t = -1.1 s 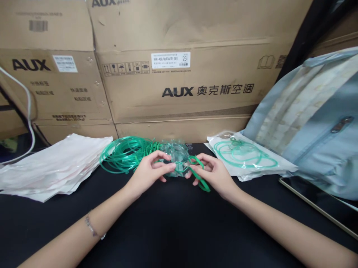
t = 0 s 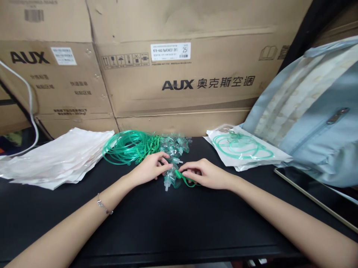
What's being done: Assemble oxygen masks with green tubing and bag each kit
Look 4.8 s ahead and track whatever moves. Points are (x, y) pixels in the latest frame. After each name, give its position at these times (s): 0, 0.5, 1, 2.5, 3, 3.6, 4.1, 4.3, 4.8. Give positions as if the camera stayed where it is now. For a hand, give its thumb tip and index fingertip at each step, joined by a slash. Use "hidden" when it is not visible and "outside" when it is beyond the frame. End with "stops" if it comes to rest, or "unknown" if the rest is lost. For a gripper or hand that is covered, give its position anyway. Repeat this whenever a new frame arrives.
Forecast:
coil of green tubing: hidden hidden hidden hidden hidden (123, 146) (123, 136) (127, 110) (183, 165)
left hand: (173, 166)/(172, 161) (158, 183)/(164, 168) (160, 193)/(166, 170) (135, 141)/(137, 140) (130, 137)/(126, 138) (118, 136)/(116, 133) (114, 116)/(116, 111) (114, 83)/(117, 80) (167, 138)/(167, 134)
right hand: (183, 174)/(180, 177) (194, 182)/(185, 167) (199, 199)/(186, 173) (199, 180)/(190, 165) (201, 180)/(192, 167) (200, 181)/(191, 169) (201, 179)/(191, 168) (201, 170)/(192, 156) (205, 131)/(189, 134)

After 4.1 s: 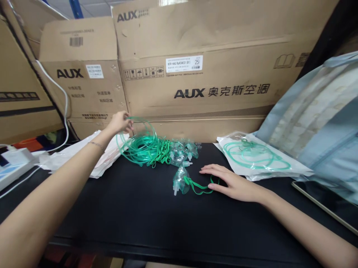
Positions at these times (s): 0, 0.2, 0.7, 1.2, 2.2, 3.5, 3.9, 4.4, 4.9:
clear oxygen mask with green strap: (181, 181) (181, 181) (181, 181) (181, 181) (200, 159) (155, 146) (177, 161) (173, 160) (173, 162)
coil of green tubing: (137, 139) (143, 116) (191, 170) (166, 204) (197, 209) (197, 203) (198, 207) (193, 204) (196, 202)
left hand: (130, 121)/(132, 117) (134, 94)/(136, 91) (177, 143)/(177, 140) (160, 172)/(160, 172) (198, 184)/(202, 179) (154, 146)/(162, 143) (174, 159)/(180, 158) (177, 159)/(171, 152) (179, 162)/(170, 156)
right hand: (209, 185)/(199, 173) (210, 176)/(201, 162) (214, 139)/(198, 141) (190, 166)/(189, 174) (207, 164)/(203, 153) (210, 180)/(212, 178) (209, 179)/(212, 180) (196, 168)/(195, 168) (198, 166)/(191, 162)

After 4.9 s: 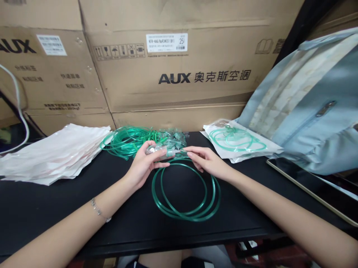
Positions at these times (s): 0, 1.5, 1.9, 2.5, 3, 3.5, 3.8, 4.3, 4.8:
clear oxygen mask with green strap: (161, 151) (167, 162) (166, 163) (166, 165) (167, 166) (168, 165) (168, 165) (167, 162) (166, 163)
coil of green tubing: (186, 188) (187, 191) (190, 195) (190, 196) stops
left hand: (168, 151)/(157, 145) (179, 162)/(176, 158) (177, 171)/(177, 160) (178, 171)/(176, 164) (178, 169)/(177, 164) (178, 168)/(178, 162) (177, 172)/(178, 165) (178, 169)/(175, 158) (178, 169)/(175, 167)
right hand: (187, 153)/(179, 151) (189, 160)/(194, 171) (185, 168)/(192, 180) (184, 169)/(191, 179) (184, 169)/(191, 180) (184, 167)/(190, 179) (183, 171)/(189, 181) (183, 169)/(188, 176) (184, 170)/(192, 177)

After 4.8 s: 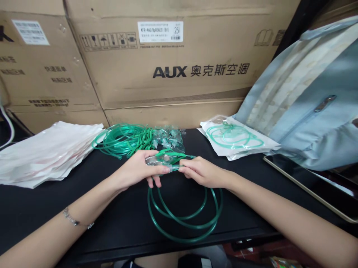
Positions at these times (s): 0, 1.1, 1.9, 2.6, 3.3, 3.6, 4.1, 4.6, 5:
clear oxygen mask with green strap: (161, 162) (164, 160) (162, 156) (158, 156) (169, 164) (166, 164) (165, 163) (165, 163) (169, 165)
left hand: (173, 168)/(170, 166) (176, 167)/(173, 162) (170, 155)/(164, 147) (168, 154)/(157, 151) (173, 175)/(169, 160) (172, 173)/(171, 156) (170, 172)/(169, 155) (172, 171)/(168, 154) (174, 172)/(177, 154)
right hand: (179, 169)/(188, 176) (180, 168)/(188, 174) (180, 166)/(187, 172) (183, 166)/(183, 163) (185, 166)/(182, 152) (185, 162)/(179, 160) (184, 164)/(180, 163) (179, 164)/(174, 164) (177, 166)/(176, 167)

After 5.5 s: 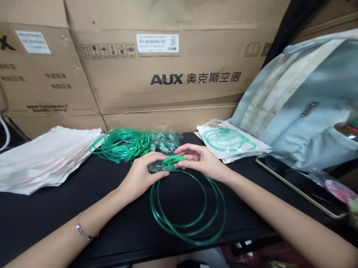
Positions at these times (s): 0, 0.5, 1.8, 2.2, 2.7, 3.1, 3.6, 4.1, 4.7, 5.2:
clear oxygen mask with green strap: (165, 165) (168, 168) (166, 172) (165, 173) (161, 171) (156, 171) (151, 171) stops
coil of green tubing: (187, 204) (189, 205) (188, 204) (187, 204) (183, 199) (176, 196) (175, 193) stops
left hand: (169, 171)/(170, 160) (173, 174)/(178, 158) (171, 173)/(161, 170) (169, 170)/(156, 175) (164, 169)/(151, 175) (159, 165)/(147, 174) (157, 176)/(156, 163) (157, 209)/(172, 182) (158, 209)/(172, 183) (159, 209)/(172, 185)
right hand: (179, 165)/(175, 155) (177, 165)/(169, 152) (184, 177)/(178, 158) (184, 170)/(183, 167) (191, 166)/(191, 170) (192, 168)/(189, 165) (187, 174)/(178, 162) (188, 201)/(170, 182) stops

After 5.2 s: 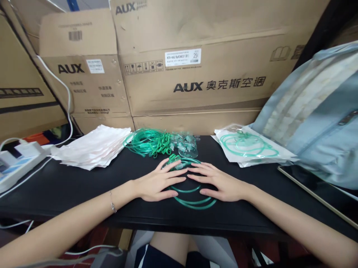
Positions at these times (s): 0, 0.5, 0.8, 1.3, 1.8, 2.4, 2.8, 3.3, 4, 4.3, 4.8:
clear oxygen mask with green strap: (175, 162) (175, 162) (175, 162) (175, 162) (175, 162) (175, 158) (177, 155) (180, 154) (187, 152) (184, 153) (184, 148)
coil of green tubing: (192, 185) (192, 185) (192, 185) (192, 185) (192, 185) (193, 184) (192, 187) (190, 187) (199, 181) (194, 182) (197, 177)
white and clear packaging bag: (93, 145) (96, 142) (97, 140) (171, 132) (210, 130) (202, 139) (202, 139) (202, 139) (208, 143) (208, 125) (227, 118)
right hand: (201, 192)/(187, 177) (205, 173)/(193, 164) (206, 171)/(195, 163) (202, 147)/(191, 143) (221, 131)/(214, 131) (206, 145)/(201, 144) (207, 144)/(201, 143) (204, 144)/(199, 141) (201, 142)/(201, 144) (198, 148)/(191, 146) (194, 148)/(189, 147)

